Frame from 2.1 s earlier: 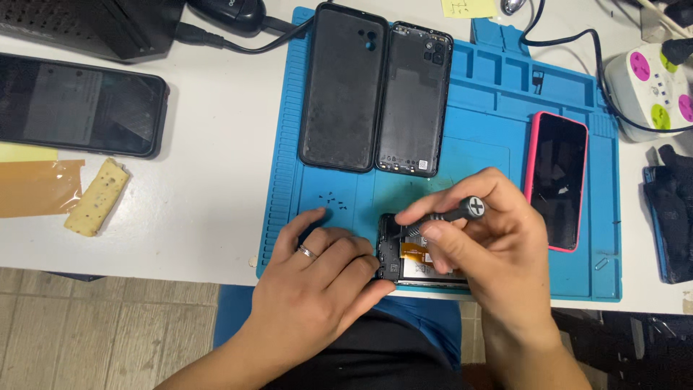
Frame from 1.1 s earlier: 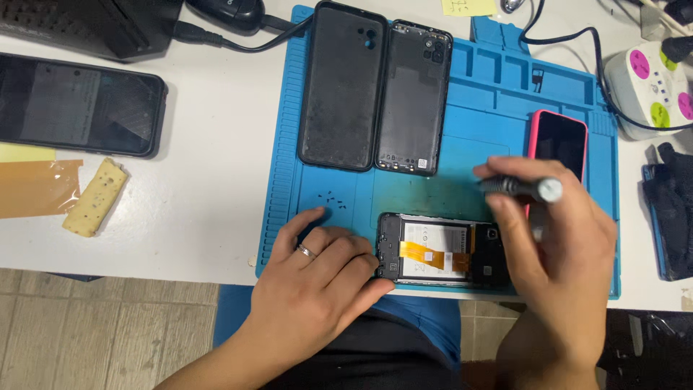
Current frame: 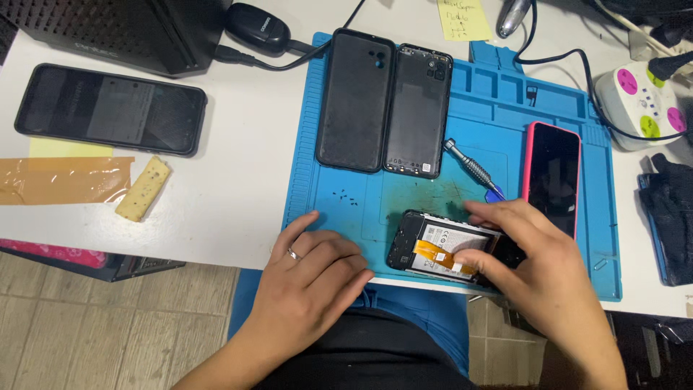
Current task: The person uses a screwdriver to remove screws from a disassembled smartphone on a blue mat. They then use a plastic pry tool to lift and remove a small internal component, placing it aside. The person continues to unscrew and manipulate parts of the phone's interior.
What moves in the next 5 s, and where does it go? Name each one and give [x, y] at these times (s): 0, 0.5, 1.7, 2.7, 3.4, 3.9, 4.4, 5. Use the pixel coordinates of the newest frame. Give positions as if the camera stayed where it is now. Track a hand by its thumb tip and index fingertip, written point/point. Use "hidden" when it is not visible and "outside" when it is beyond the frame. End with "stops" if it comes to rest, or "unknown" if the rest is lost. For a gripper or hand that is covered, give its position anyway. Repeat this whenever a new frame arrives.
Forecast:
opened smartphone with exposed battery: [455, 251] [418, 216] [438, 250] [442, 247] [439, 248] stops
small black speaker module: [403, 239] hidden [385, 241] [395, 241] [402, 207] [420, 229] [478, 113] [476, 109]
left hand: [371, 271]/[363, 267] [366, 274]/[357, 270] [365, 269]/[358, 265] [396, 262]/[403, 216] [377, 195]/[388, 191] [389, 210]/[399, 209] [389, 213]/[397, 189] [392, 211]/[397, 208]
right hand: [461, 260]/[470, 198] [422, 213]/[428, 211] [440, 243]/[431, 220] [522, 251]/[518, 242] [465, 246]/[460, 239] [437, 242]/[440, 244] [503, 108]/[503, 118] [544, 233]/[545, 229]

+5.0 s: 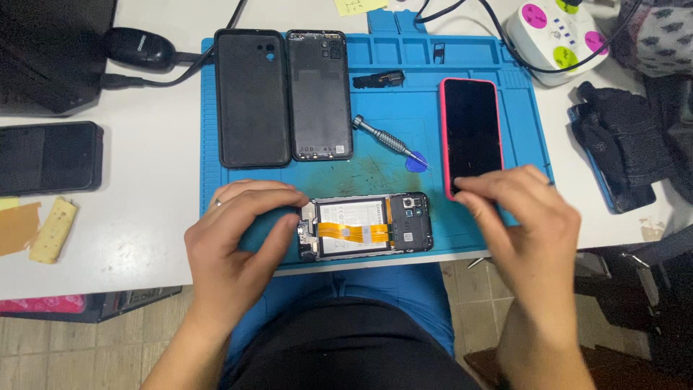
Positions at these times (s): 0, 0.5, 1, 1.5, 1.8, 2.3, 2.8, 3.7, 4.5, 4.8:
metal precision screwdriver: [390, 141] [385, 136] [449, 171] [442, 171] [469, 170] [490, 171] [493, 167] [496, 170] [486, 164] [474, 168]
left hand: [284, 202]/[290, 198] [380, 271]/[367, 223] [373, 259]/[367, 198] [375, 256]/[364, 212] [375, 254]/[369, 212] [377, 258]/[369, 209] [375, 255]/[367, 213] [376, 258]/[365, 218] [375, 255]/[369, 215] [376, 255]/[370, 215]
right hand: [454, 190]/[454, 185] [384, 152]/[394, 130] [441, 177]/[442, 161] [436, 180]/[433, 167] [462, 173]/[461, 165] [489, 172]/[488, 166] [494, 167]/[493, 161] [498, 171]/[494, 159] [474, 166]/[484, 153] [458, 172]/[470, 157]

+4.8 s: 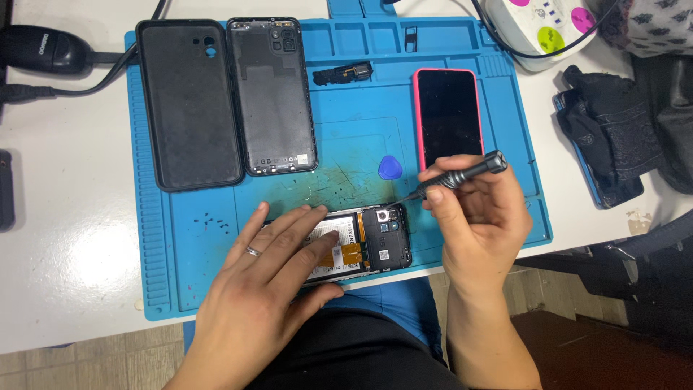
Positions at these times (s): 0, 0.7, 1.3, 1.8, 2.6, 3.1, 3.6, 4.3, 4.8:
metal precision screwdriver: [450, 180] [456, 173] [453, 174] [447, 173] [447, 173] [451, 173] [484, 195] [495, 199] [486, 207]
left hand: [344, 284]/[335, 238] [343, 287]/[336, 239] [343, 286]/[333, 240] [342, 287]/[332, 240] [342, 287]/[330, 242] [343, 287]/[332, 245] [345, 283]/[346, 247] [338, 285]/[347, 261] [345, 280]/[342, 250]
right hand: [432, 184]/[446, 166] [441, 172]/[450, 164] [441, 172]/[445, 165] [434, 173]/[439, 168] [436, 173]/[439, 169] [437, 173]/[441, 166] [473, 189]/[479, 177] [490, 202]/[499, 189] [477, 211]/[488, 197]

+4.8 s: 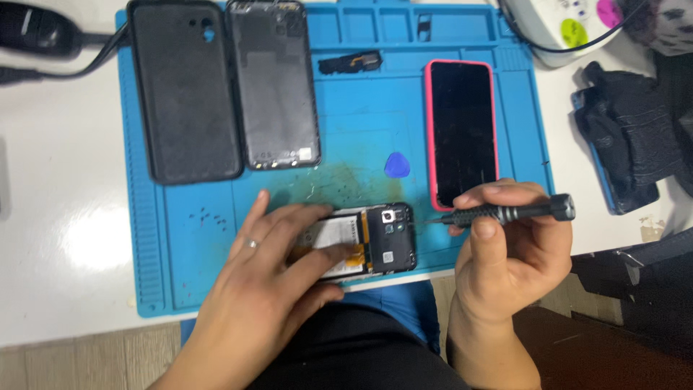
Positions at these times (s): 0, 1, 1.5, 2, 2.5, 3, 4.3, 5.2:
metal precision screwdriver: [498, 214] [421, 270] [401, 266] [397, 288] [408, 270] [414, 272] [419, 292] [419, 266]
left hand: [344, 285]/[343, 253] [341, 292]/[338, 259] [340, 294]/[339, 253] [339, 291]/[336, 252] [340, 294]/[341, 255] [339, 292]/[337, 254] [323, 310]/[339, 291] [327, 305]/[344, 285]
right hand: [489, 219]/[500, 203] [407, 279]/[409, 256] [396, 280]/[381, 241] [394, 300]/[379, 275] [416, 272]/[403, 259] [417, 270]/[433, 251] [431, 301]/[422, 276] [422, 273]/[413, 242]

